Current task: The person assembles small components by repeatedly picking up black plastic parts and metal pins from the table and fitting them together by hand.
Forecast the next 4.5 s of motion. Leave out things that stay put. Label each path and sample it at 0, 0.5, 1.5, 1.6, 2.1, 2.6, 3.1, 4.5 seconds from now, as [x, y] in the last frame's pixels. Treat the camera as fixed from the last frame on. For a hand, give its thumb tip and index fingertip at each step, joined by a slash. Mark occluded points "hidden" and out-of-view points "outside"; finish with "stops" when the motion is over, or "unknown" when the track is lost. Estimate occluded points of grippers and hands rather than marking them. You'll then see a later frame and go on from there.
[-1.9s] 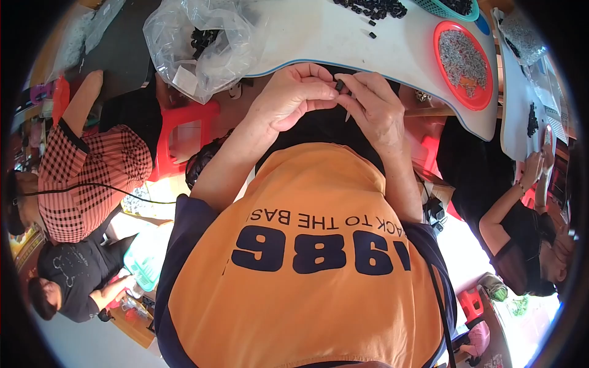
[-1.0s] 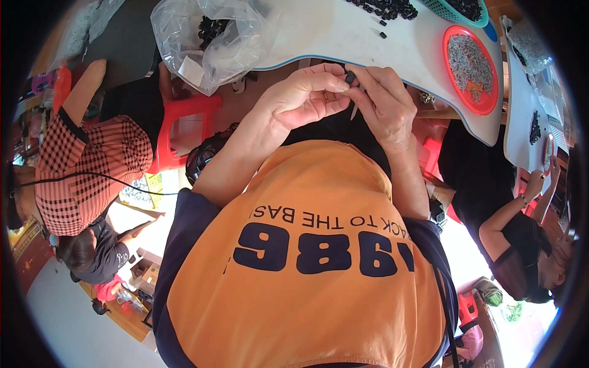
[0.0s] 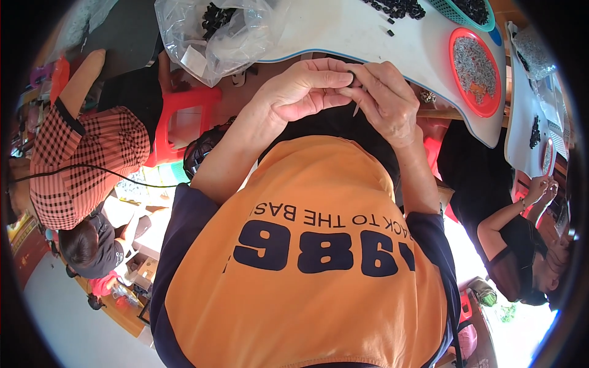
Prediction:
small black plastic part: [354, 80] [362, 62] [341, 53] [340, 54] [341, 52] [358, 48] [357, 51] [358, 64]
small black plastic part: hidden hidden hidden hidden [402, 15] [366, 50] [362, 54] [359, 64]
left hand: [337, 74]/[351, 71] [347, 62]/[352, 57] [332, 54]/[336, 51] [331, 54]/[335, 51] [332, 51]/[336, 49] [347, 46]/[353, 41] [344, 48]/[352, 41] [348, 63]/[352, 59]
right hand: [348, 88]/[351, 67] [368, 70]/[373, 62] [407, 26]/[403, 17] [407, 27]/[404, 18] [395, 15]/[397, 10] [369, 56]/[368, 46] [364, 63]/[369, 48] [355, 75]/[356, 53]

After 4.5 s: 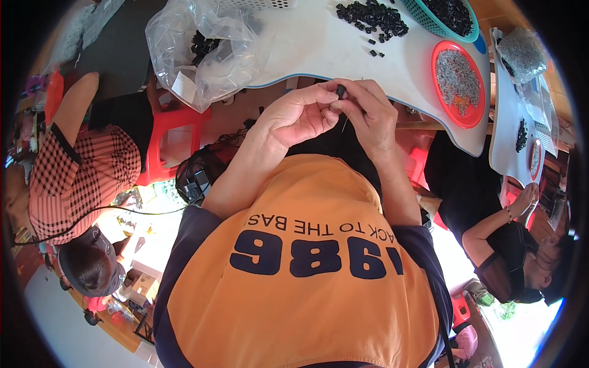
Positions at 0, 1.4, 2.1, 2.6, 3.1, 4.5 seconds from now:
small black plastic part: [340, 91] [333, 105] [328, 101] [328, 84] hidden hidden
small black plastic part: [341, 92] [334, 105] [329, 101] [329, 84] hidden hidden
left hand: [330, 92]/[334, 86] [326, 107]/[333, 100] [323, 104]/[325, 100] [317, 86]/[326, 80] outside [360, 87]/[364, 84]
right hand: [337, 102]/[337, 81] [330, 112]/[329, 95] [331, 108]/[326, 92] [326, 104]/[328, 74] [375, 109]/[380, 92] [454, 101]/[453, 96]

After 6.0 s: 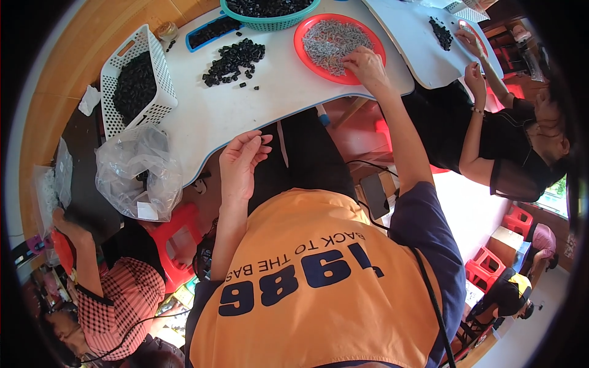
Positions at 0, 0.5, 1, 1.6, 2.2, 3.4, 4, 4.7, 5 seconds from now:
small black plastic part: [262, 139] [259, 131] [246, 133] [252, 137] [236, 134] [232, 139] [241, 149] stops
small black plastic insert: [256, 88] [256, 88] [256, 88] [256, 88] [258, 88] [234, 138] [241, 149] stops
small metal spring pin: hidden hidden [263, 127] [249, 137] hidden hidden hidden hidden hidden
left hand: [255, 139]/[258, 133] [257, 137]/[259, 124] [247, 138]/[242, 124] [243, 145]/[243, 135] [229, 144]/[230, 134] [226, 145]/[227, 133] [230, 150]/[229, 145] [228, 150]/[228, 144] [232, 153]/[234, 145]
right hand: [346, 64]/[345, 61] [346, 61]/[345, 56] [270, 133]/[264, 123] [259, 139]/[252, 132] [263, 89]/[260, 83] [241, 141]/[233, 133] [246, 157]/[245, 146] [246, 154]/[243, 145] [240, 159]/[236, 145]

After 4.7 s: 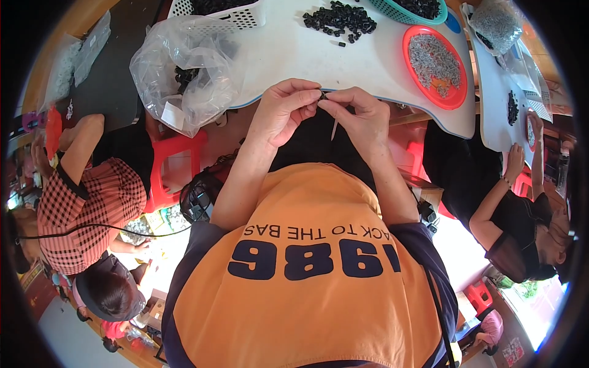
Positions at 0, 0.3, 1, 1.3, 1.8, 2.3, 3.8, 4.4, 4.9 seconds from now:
small black plastic part: [323, 95] [327, 98] [323, 99] [286, 19] hidden hidden hidden hidden hidden
small black plastic insert: [325, 96] [328, 98] [324, 99] [286, 19] hidden hidden hidden hidden hidden
small black plastic part: [341, 44] [341, 44] [341, 44] [341, 44] [342, 45] hidden [353, 80] [345, 90] [362, 90]
left hand: [313, 93]/[315, 87] [315, 97]/[319, 91] [313, 97]/[320, 91] [269, 20]/[276, 16] [341, 49]/[342, 41] [329, 69]/[328, 65] [343, 84]/[346, 74] [335, 91]/[337, 82] [349, 91]/[356, 79]
right hand: [325, 105]/[327, 97] [322, 107]/[323, 92] [319, 109]/[317, 88] [332, 104]/[333, 79] [408, 122]/[408, 110] [452, 92]/[452, 88] [436, 91]/[435, 83] [436, 89]/[437, 82] [418, 93]/[412, 85]

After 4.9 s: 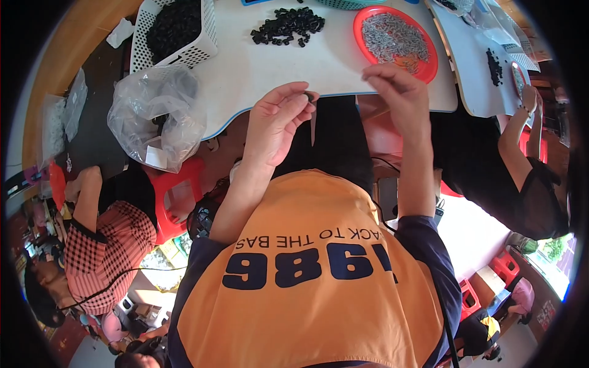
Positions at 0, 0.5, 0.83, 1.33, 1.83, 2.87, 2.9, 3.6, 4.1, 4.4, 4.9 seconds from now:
small black plastic part: [309, 97] [304, 110] [301, 109] [279, 107] [255, 108] [264, 105] [263, 105] [265, 103] [264, 111] [271, 113] [301, 120]
small black plastic insert: hidden hidden hidden hidden [300, 44] [274, 102] [274, 101] [274, 99] [272, 107] [279, 110] [305, 115]
small metal spring pin: [364, 76] [309, 105] [306, 104] hidden hidden hidden hidden hidden hidden hidden hidden
left hand: [298, 101]/[303, 87] [303, 117]/[302, 105] [300, 117]/[298, 105] [282, 115]/[283, 98] [260, 115]/[259, 101] [266, 112]/[266, 99] [266, 112]/[265, 99] [262, 105]/[263, 95] [262, 111]/[268, 94] [269, 113]/[278, 99] [296, 123]/[300, 114]
right hand: [372, 81]/[365, 74] [318, 108]/[311, 99] [314, 110]/[312, 101] [312, 50]/[307, 44] [306, 39]/[302, 35] [280, 105]/[276, 96] [280, 105]/[275, 96] [279, 106]/[278, 98] [274, 117]/[266, 99] [280, 120]/[273, 107] [307, 127]/[301, 110]

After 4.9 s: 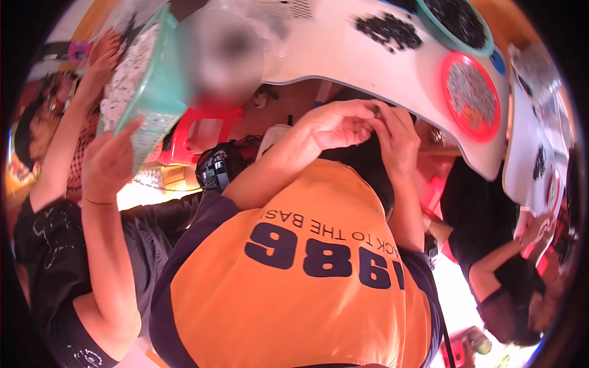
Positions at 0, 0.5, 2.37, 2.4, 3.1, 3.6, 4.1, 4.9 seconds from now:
small black plastic part: [376, 110] [392, 126] hidden hidden hidden hidden hidden hidden
small black plastic insert: [377, 110] [393, 126] hidden hidden hidden hidden hidden hidden
left hand: [367, 113]/[374, 107] [383, 126]/[385, 123] [371, 31]/[375, 28] [379, 47]/[383, 44] [379, 71]/[381, 68] [357, 87]/[360, 83] stops
right hand: [373, 122]/[376, 104] [387, 137]/[395, 118] [398, 123]/[406, 104] [401, 124]/[407, 106] [474, 124]/[476, 121] [468, 115]/[470, 113] [467, 115]/[467, 109] [470, 119]/[468, 112]

